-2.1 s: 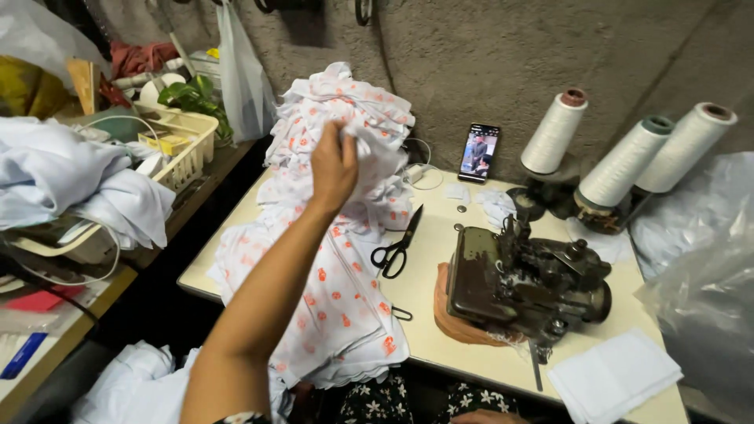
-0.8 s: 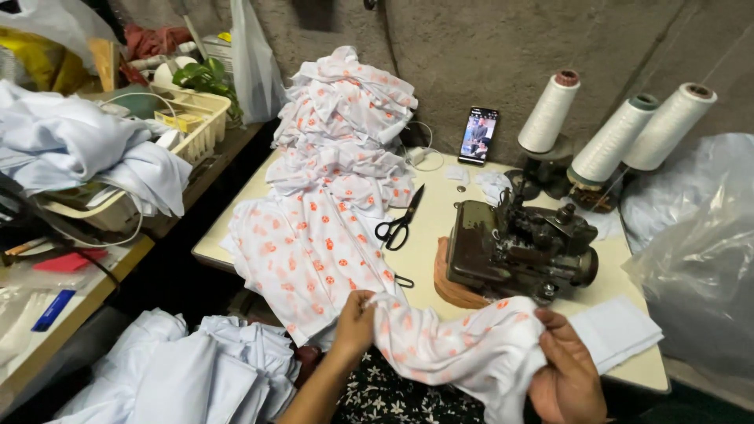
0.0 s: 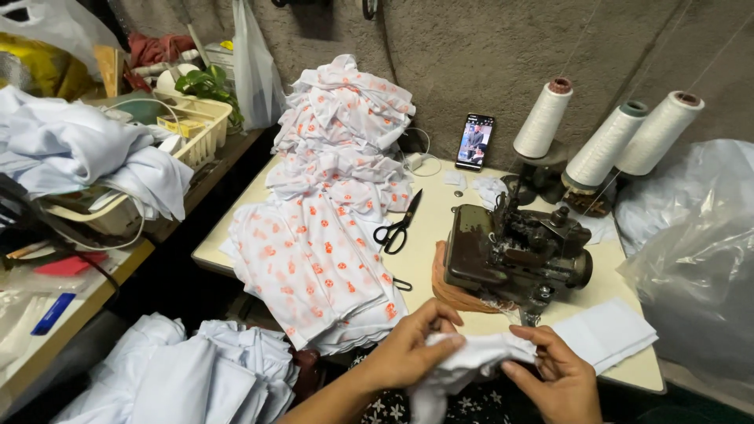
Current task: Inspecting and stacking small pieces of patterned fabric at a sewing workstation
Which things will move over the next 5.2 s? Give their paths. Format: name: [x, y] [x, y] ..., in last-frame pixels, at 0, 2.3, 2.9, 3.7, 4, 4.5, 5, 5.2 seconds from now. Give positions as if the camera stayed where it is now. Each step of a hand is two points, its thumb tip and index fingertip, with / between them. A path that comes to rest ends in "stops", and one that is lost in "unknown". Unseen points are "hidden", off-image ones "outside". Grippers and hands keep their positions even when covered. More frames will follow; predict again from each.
white baby pants with orange print: [459, 367] [465, 348] [457, 311] [452, 304] [446, 312] [455, 343] [468, 345] [463, 347]
left hand: [460, 340]/[459, 328] [521, 293]/[544, 276] [500, 240]/[512, 234] [457, 229]/[463, 224] [473, 222]/[477, 218] [483, 273]/[479, 266] [482, 279]/[497, 260] [487, 277]/[498, 260]
right hand: [504, 368]/[513, 329] [533, 278]/[530, 272] [471, 321]/[481, 323] [486, 330]/[486, 328] [463, 349]/[471, 333] [459, 388]/[457, 389] [480, 390]/[476, 383] [472, 384]/[467, 374]

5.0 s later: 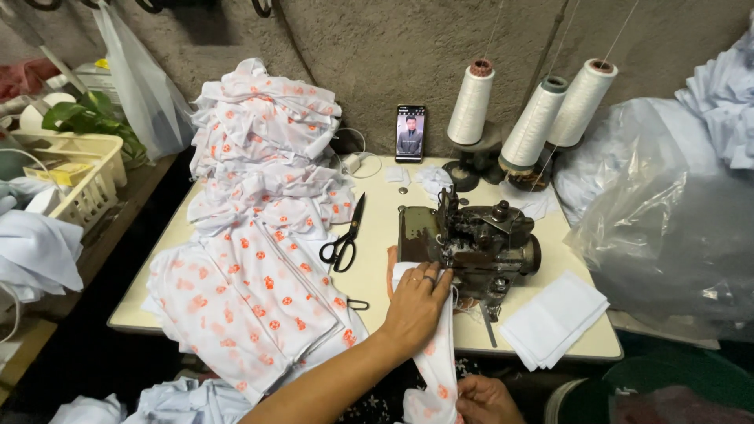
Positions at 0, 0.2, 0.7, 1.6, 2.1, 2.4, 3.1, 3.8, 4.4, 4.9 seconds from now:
white baby pants with orange print: [436, 363] [431, 364] [424, 342] [425, 324] [430, 303] [427, 296] [437, 313] [440, 313] [429, 298] [420, 295]
left hand: [438, 291]/[449, 269] [442, 289]/[451, 268] [448, 292]/[451, 271] [448, 292]/[441, 263] [445, 277]/[429, 247] [420, 346]/[408, 336] [484, 401]/[475, 395] [502, 418]/[511, 399] [403, 283]/[396, 279] [414, 301]/[406, 290]
right hand: [456, 404]/[451, 396] [448, 396]/[442, 386] [444, 365]/[444, 367] [449, 314]/[449, 319] [453, 324]/[443, 320] [455, 361]/[446, 349] [495, 390]/[502, 382] [508, 407]/[522, 376] [509, 384]/[518, 368] [462, 401]/[464, 392]

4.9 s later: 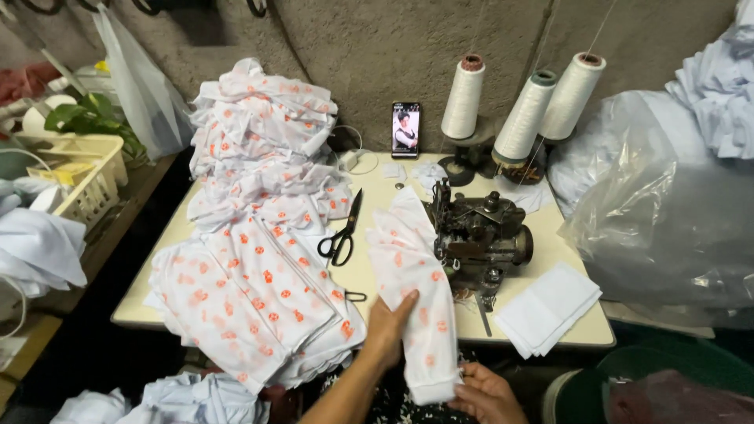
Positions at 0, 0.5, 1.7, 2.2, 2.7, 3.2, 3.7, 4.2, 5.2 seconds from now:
white baby pants with orange print: [415, 285] [420, 283] [414, 258] [416, 259] [413, 242] [395, 229] [403, 320] [451, 325] outside
left hand: [409, 289]/[401, 279] [442, 281]/[439, 260] [437, 280]/[438, 263] [422, 215]/[413, 199] [413, 195]/[402, 196] [375, 189]/[373, 183] [371, 332]/[378, 302] [428, 352]/[426, 338] [304, 402]/[294, 408]
right hand: [458, 388]/[460, 380] [464, 392]/[464, 387] [441, 331]/[449, 321] [440, 302]/[445, 290] [439, 285]/[440, 270] [436, 284]/[441, 268] [445, 295]/[438, 293] [472, 273]/[477, 275] [515, 398]/[490, 383]

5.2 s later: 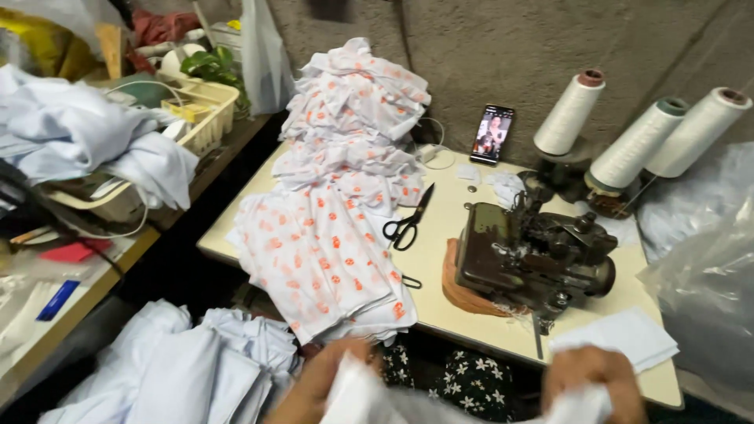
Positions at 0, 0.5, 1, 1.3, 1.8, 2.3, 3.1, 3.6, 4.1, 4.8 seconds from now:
white baby pants with orange print: [412, 406] [379, 364] [329, 405] [307, 283] [283, 226] [298, 254] [312, 248] stops
right hand: [602, 413]/[566, 395] [452, 367]/[432, 374] [471, 409]/[452, 395] [376, 209]/[375, 197] [367, 252]/[371, 234] [381, 290]/[386, 270] [391, 296]/[391, 292] [388, 302]/[393, 291] [395, 286]/[383, 277] [387, 288]/[386, 283]

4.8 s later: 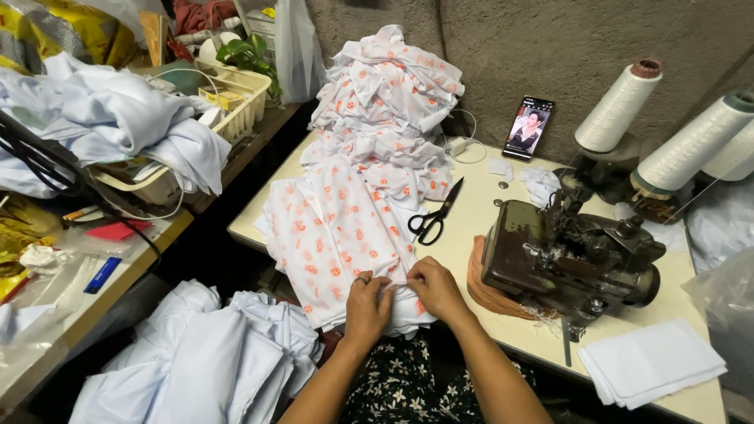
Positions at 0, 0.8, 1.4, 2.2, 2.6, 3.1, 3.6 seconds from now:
white baby pants with orange print: [338, 244] [337, 242] [340, 244] [359, 222] stops
white fabric piece with orange print: hidden hidden hidden hidden [393, 158] [464, 12] [490, 316]
left hand: [393, 288]/[388, 283] [400, 294]/[393, 274] [406, 296]/[397, 275] [416, 277]/[408, 271] [407, 171]/[406, 167] [431, 10]/outside [527, 226]/[554, 202]
right hand: [410, 283]/[408, 278] [407, 283]/[416, 277] [413, 283]/[417, 285] [425, 318]/[424, 299] [471, 406]/[453, 385] [533, 383]/[502, 348] [547, 297]/[606, 273]

